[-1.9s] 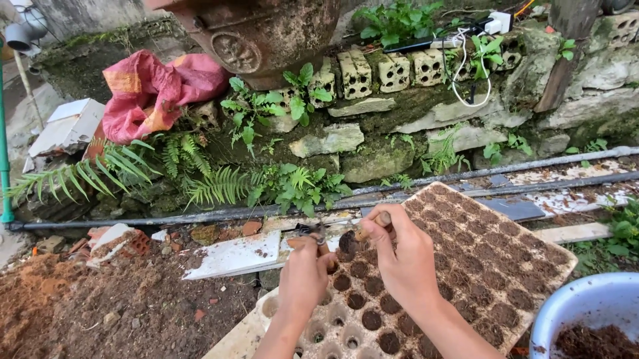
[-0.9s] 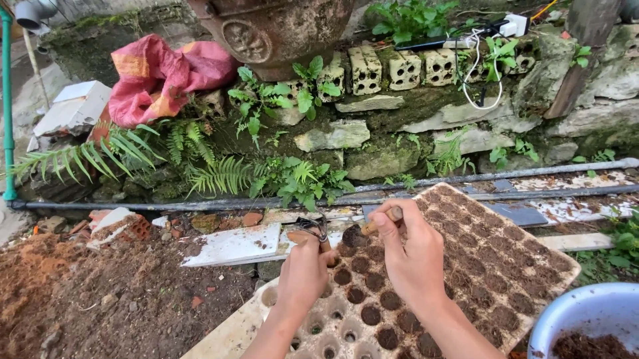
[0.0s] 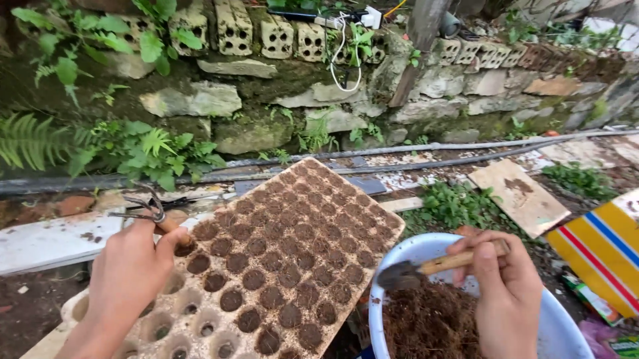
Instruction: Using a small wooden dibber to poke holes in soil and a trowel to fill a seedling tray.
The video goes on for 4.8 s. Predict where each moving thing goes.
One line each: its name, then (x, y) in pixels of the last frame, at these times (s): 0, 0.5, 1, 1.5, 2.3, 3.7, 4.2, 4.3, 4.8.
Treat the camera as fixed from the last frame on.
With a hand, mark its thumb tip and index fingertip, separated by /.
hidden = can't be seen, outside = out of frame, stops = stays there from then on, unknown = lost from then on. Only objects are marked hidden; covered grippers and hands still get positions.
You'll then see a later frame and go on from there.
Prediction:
small wooden-handled trowel: (434, 266) (423, 257) (440, 281) (390, 223) (217, 213) (223, 212) (214, 218) stops
small wooden-handled hand rake: (165, 223) (164, 227) (160, 225) (135, 222) (148, 226) (163, 224) (151, 223) (152, 223) (169, 230)
left hand: (178, 232)/(155, 247) (176, 239)/(157, 241) (177, 237)/(152, 251) (154, 233)/(136, 242) (165, 231)/(157, 240) (180, 233)/(172, 240) (169, 230)/(151, 244) (169, 229)/(153, 245) (180, 239)/(166, 253)
right hand: (485, 243)/(474, 247) (418, 257)/(418, 258) (473, 262)/(457, 271) (431, 198)/(416, 207) (238, 192)/(229, 193) (245, 187)/(236, 189) (230, 202)/(218, 201) (241, 196)/(228, 195) (240, 196)/(227, 200)

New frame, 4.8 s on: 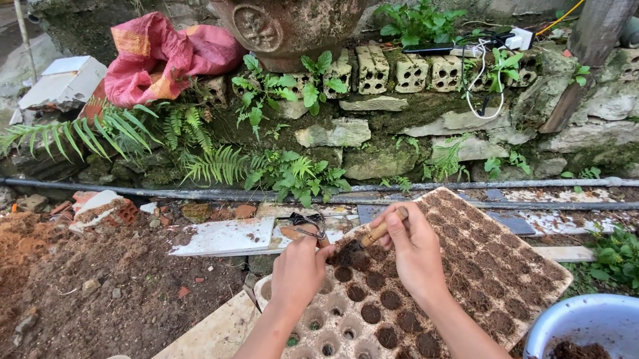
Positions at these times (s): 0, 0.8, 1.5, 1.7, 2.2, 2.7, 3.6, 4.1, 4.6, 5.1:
small wooden-handled trowel: (369, 237) (371, 234) (369, 241) (372, 241) (378, 237) (378, 237) stops
small wooden-handled hand rake: (323, 240) (317, 237) (321, 244) (328, 252) (335, 252) (342, 250) (338, 252) (308, 227) (327, 238) (321, 226)
left hand: (330, 249)/(319, 259) (330, 247)/(321, 253) (334, 257)/(329, 263) (341, 265)/(323, 270) (336, 264)/(333, 269) (337, 266)/(341, 257) (331, 266)/(335, 258) (318, 239)/(322, 238) (321, 255)/(321, 236) (323, 242)/(330, 240)
right hand: (389, 219)/(377, 221) (384, 224)/(372, 221) (377, 227)/(368, 230) (381, 226)/(372, 229) (387, 221)/(377, 222) (390, 222)/(379, 220) (394, 217)/(383, 218) (400, 214)/(387, 216) (397, 215)/(386, 216) (394, 217)/(385, 218)

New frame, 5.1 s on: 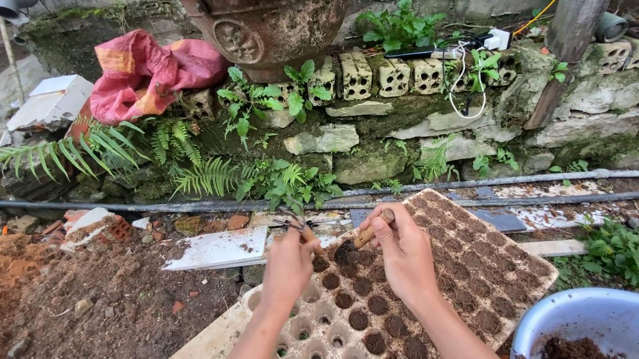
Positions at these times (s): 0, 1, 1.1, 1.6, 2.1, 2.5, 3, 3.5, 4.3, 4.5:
small wooden-handled trowel: (363, 237) (347, 245) (345, 245) (342, 247) (348, 239) (354, 236) (353, 235) (356, 233) (348, 230) (346, 236)
small wooden-handled hand rake: (307, 233) (307, 239) (309, 244) (308, 243) (307, 241) (314, 244) (317, 245) (314, 244) (297, 234) (298, 234)
left hand: (309, 249)/(316, 247) (306, 253)/(309, 248) (307, 258)/(304, 245) (302, 257)/(307, 255) (307, 253)/(309, 252) (317, 254)/(317, 257) (307, 260)/(316, 256) (308, 258)/(312, 247) (308, 242)/(301, 248) (306, 245)/(297, 250)
right hand: (375, 221)/(367, 223) (352, 235)/(347, 233) (351, 237)/(345, 234) (345, 236)/(341, 236) (357, 232)/(351, 227) (363, 225)/(357, 223) (364, 224)/(358, 222) (366, 228)/(357, 223) (358, 221)/(353, 219) (367, 224)/(360, 224)

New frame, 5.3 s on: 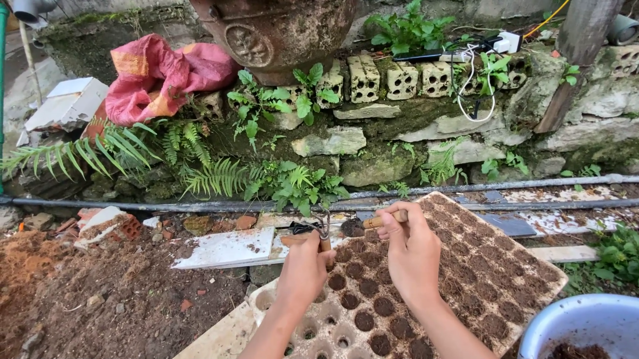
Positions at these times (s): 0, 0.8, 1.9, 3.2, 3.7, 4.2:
small wooden-handled trowel: (372, 222) (374, 222) (375, 222) (378, 223) (376, 224) (401, 216)
small wooden-handled hand rake: (326, 243) (324, 243) (321, 243) (324, 243) (320, 244) (288, 239)
left hand: (318, 259)/(321, 238) (337, 257)/(326, 252) (328, 257)/(319, 243) (337, 258)/(321, 241) (334, 258)/(317, 244) (312, 250)/(298, 256)
right hand: (386, 219)/(382, 214) (391, 214)/(387, 214) (393, 212)/(389, 212) (397, 213)/(392, 211) (396, 215)/(392, 213) (427, 207)/(419, 202)

